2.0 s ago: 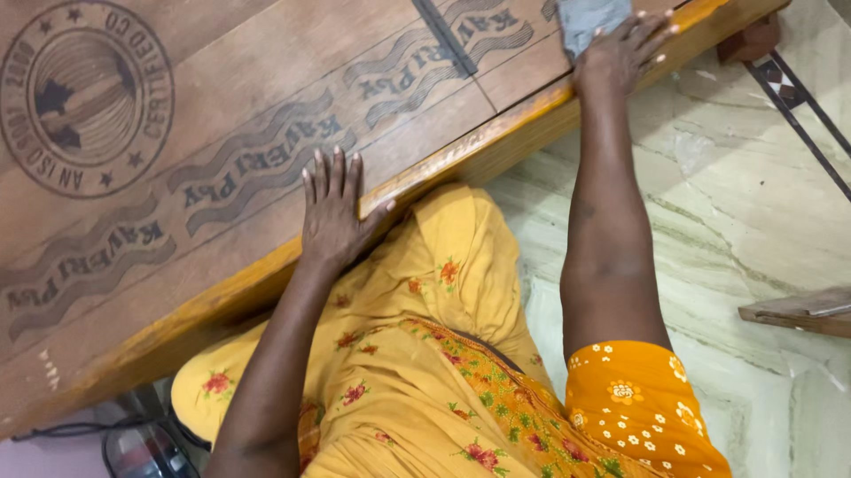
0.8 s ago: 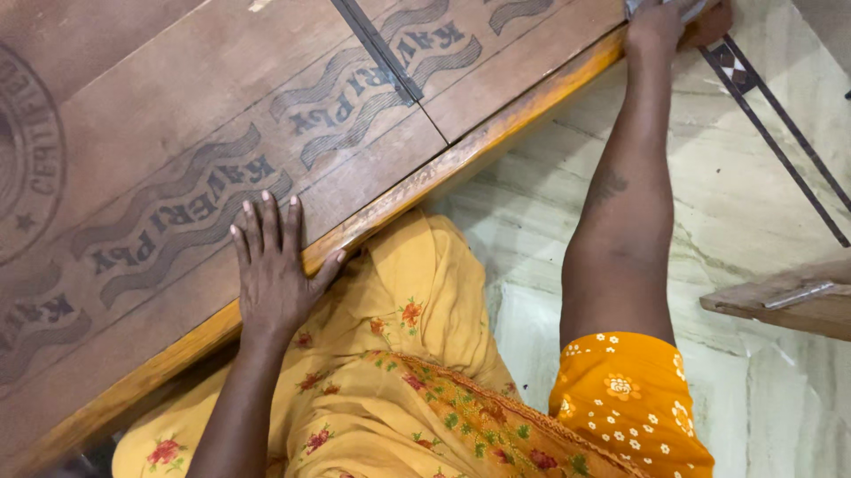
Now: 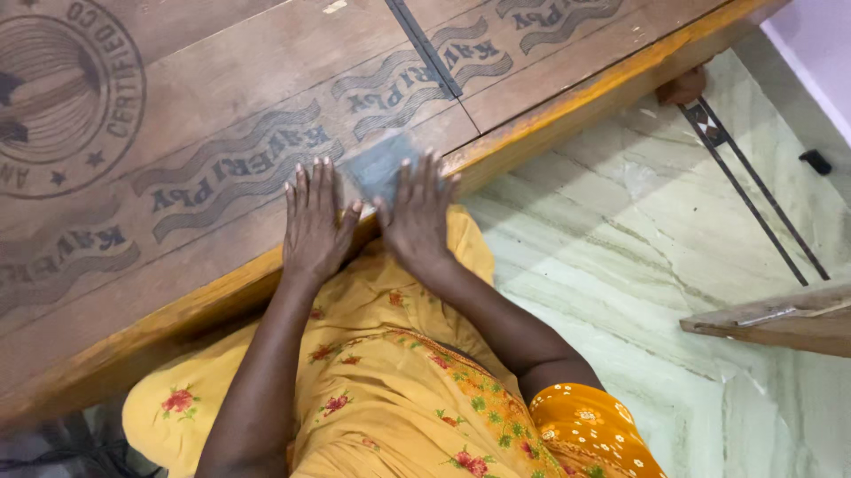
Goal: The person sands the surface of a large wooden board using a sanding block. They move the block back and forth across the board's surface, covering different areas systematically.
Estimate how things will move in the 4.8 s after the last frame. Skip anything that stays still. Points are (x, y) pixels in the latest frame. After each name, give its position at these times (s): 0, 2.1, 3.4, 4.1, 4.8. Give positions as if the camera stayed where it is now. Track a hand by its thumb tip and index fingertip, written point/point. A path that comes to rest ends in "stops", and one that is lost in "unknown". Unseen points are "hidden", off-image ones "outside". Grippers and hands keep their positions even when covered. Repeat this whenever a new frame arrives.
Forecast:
gray-blue sanding pad: (382, 170) (327, 186) (285, 90) (281, 142) (247, 82)
left hand: (363, 202)/(324, 161) outside (211, 242)/(173, 218) stops
right hand: (374, 193)/(406, 156) (333, 220)/(326, 186) (286, 117)/(275, 88) (282, 175)/(271, 140) (250, 124)/(238, 85)

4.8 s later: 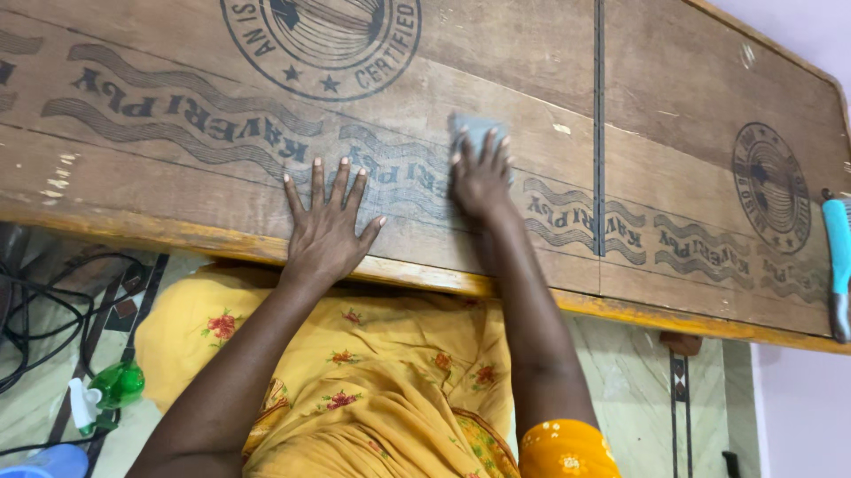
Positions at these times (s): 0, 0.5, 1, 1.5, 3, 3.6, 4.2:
gray-blue sanding pad: (479, 137) (424, 111) (393, 174) (545, 118) (418, 85) (387, 152) (398, 78)
left hand: (382, 216)/(359, 171) (378, 214)/(369, 171) (373, 209)/(355, 167) (378, 209)/(359, 167) (445, 113)/(444, 81) (408, 190)/(414, 151) (422, 107)/(418, 75)
right hand: (454, 160)/(466, 130) (404, 134)/(408, 105) (373, 213)/(372, 175) (521, 131)/(536, 115) (455, 159)/(469, 137) (449, 152)/(465, 130) (448, 155)/(455, 132)

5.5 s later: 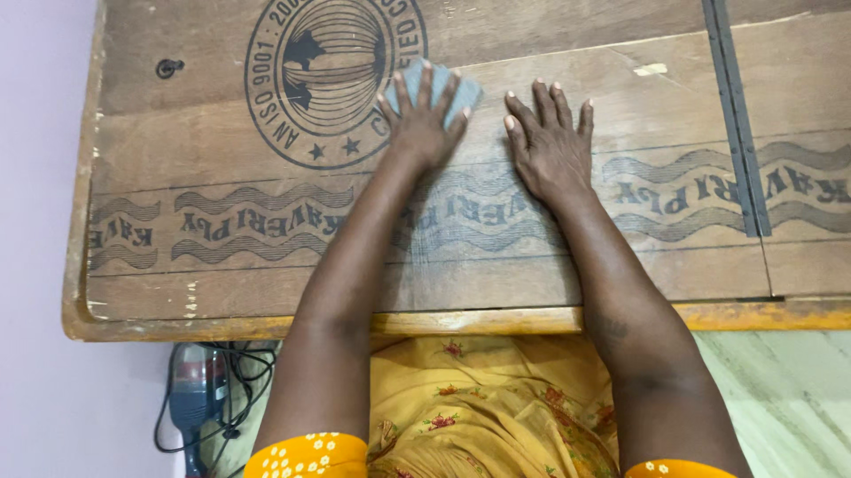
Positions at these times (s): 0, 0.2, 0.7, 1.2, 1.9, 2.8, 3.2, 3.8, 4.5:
gray-blue sanding pad: (429, 93) (386, 61) (215, 89) (131, 163) (344, 130) (265, 150) (147, 219) (276, 224) (492, 183)
left hand: (468, 111)/(456, 71) (421, 69)/(403, 35) (251, 74)/(223, 63) (160, 147)/(128, 138) (382, 132)/(356, 98) (298, 148)/(270, 122) (178, 200)/(144, 194) (312, 210)/(273, 187) (474, 215)/(439, 169)
right hand: (510, 120)/(511, 96) (513, 124)/(516, 97) (506, 122)/(517, 96) (500, 126)/(515, 95) (504, 101)/(515, 67) (516, 98)/(519, 74) (504, 93)/(512, 67) (501, 95)/(516, 55) (492, 223)/(486, 183)

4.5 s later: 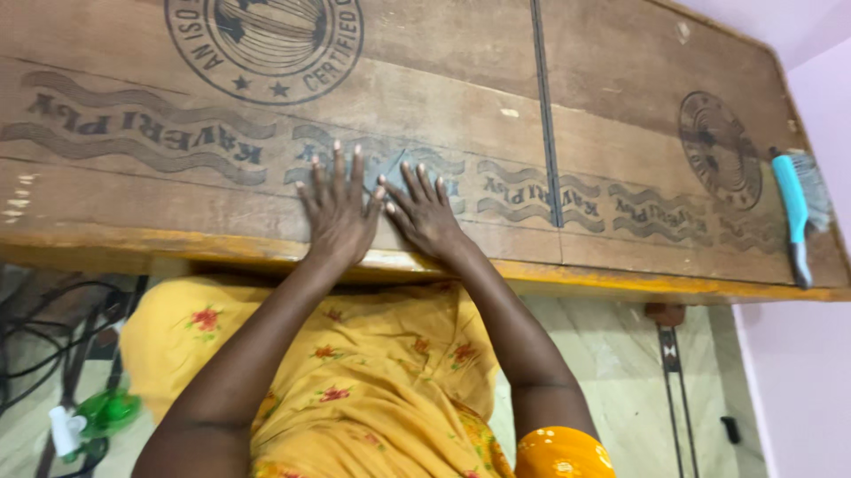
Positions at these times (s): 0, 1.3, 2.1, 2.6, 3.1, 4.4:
gray-blue sanding pad: (395, 178) (531, 155) (489, 107) (542, 144) (476, 187) (548, 129)
left hand: (384, 193)/(356, 153) (396, 195)/(371, 154) (397, 198)/(373, 158) (398, 194)/(375, 154) (392, 197)/(381, 158) (263, 160)/(226, 129)
right hand: (390, 209)/(388, 179) (496, 156)/(521, 138) (460, 116)/(472, 95) (507, 145)/(529, 130) (420, 200)/(460, 165) (512, 130)/(531, 113)

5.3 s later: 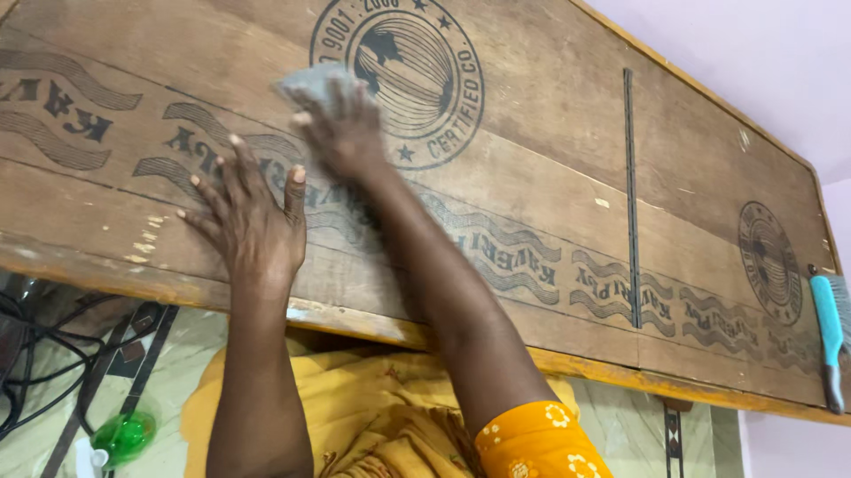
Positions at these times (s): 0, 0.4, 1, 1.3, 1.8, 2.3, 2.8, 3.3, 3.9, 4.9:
gray-blue sanding pad: (319, 90) (567, 170) (450, 170) (160, 140) (401, 38) (564, 178) (520, 235) (431, 255) (428, 95) (432, 218)
left hand: (299, 169)/(232, 141) (314, 187)/(267, 152) (312, 187)/(254, 151) (239, 157)/(170, 117) (264, 154)/(239, 139) (278, 170)/(247, 143) (318, 205)/(279, 151) (451, 299)/(453, 250) (454, 129)/(449, 98) (449, 263)/(449, 223)
right hand: (305, 128)/(302, 97) (540, 170)/(554, 152) (405, 184)/(425, 151) (181, 187)/(160, 139) (374, 50)/(385, 27) (540, 171)/(552, 158) (480, 253)/(497, 219) (484, 217)/(486, 191) (463, 222)/(469, 195) (492, 206)/(484, 190)

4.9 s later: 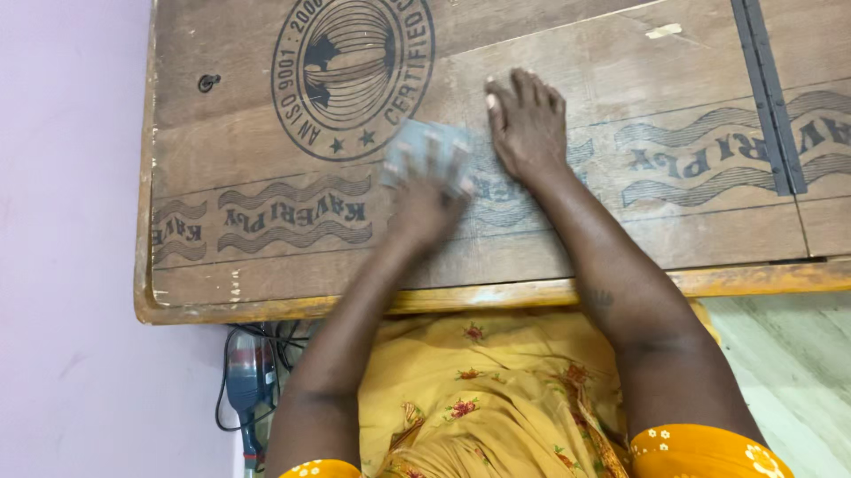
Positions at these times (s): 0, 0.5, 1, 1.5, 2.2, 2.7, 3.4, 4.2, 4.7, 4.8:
gray-blue sanding pad: (428, 157) (363, 143) (194, 138) (191, 191) (458, 169) (552, 178) outside (656, 179) (624, 79) (624, 48)
left hand: (468, 191)/(458, 148) (394, 162)/(387, 127) (222, 128)/(202, 112) (218, 177)/(197, 166) (500, 195)/(492, 151) (503, 229)/(498, 195) (519, 233)/(499, 182) stops
right hand: (491, 102)/(492, 83) (497, 98)/(499, 79) (486, 105)/(496, 77) (487, 96)/(496, 64) (513, 123)/(508, 97) (511, 214)/(512, 170) (589, 8)/outside (590, 200)/(621, 154) (574, 101)/(599, 62) (574, 68)/(596, 32)

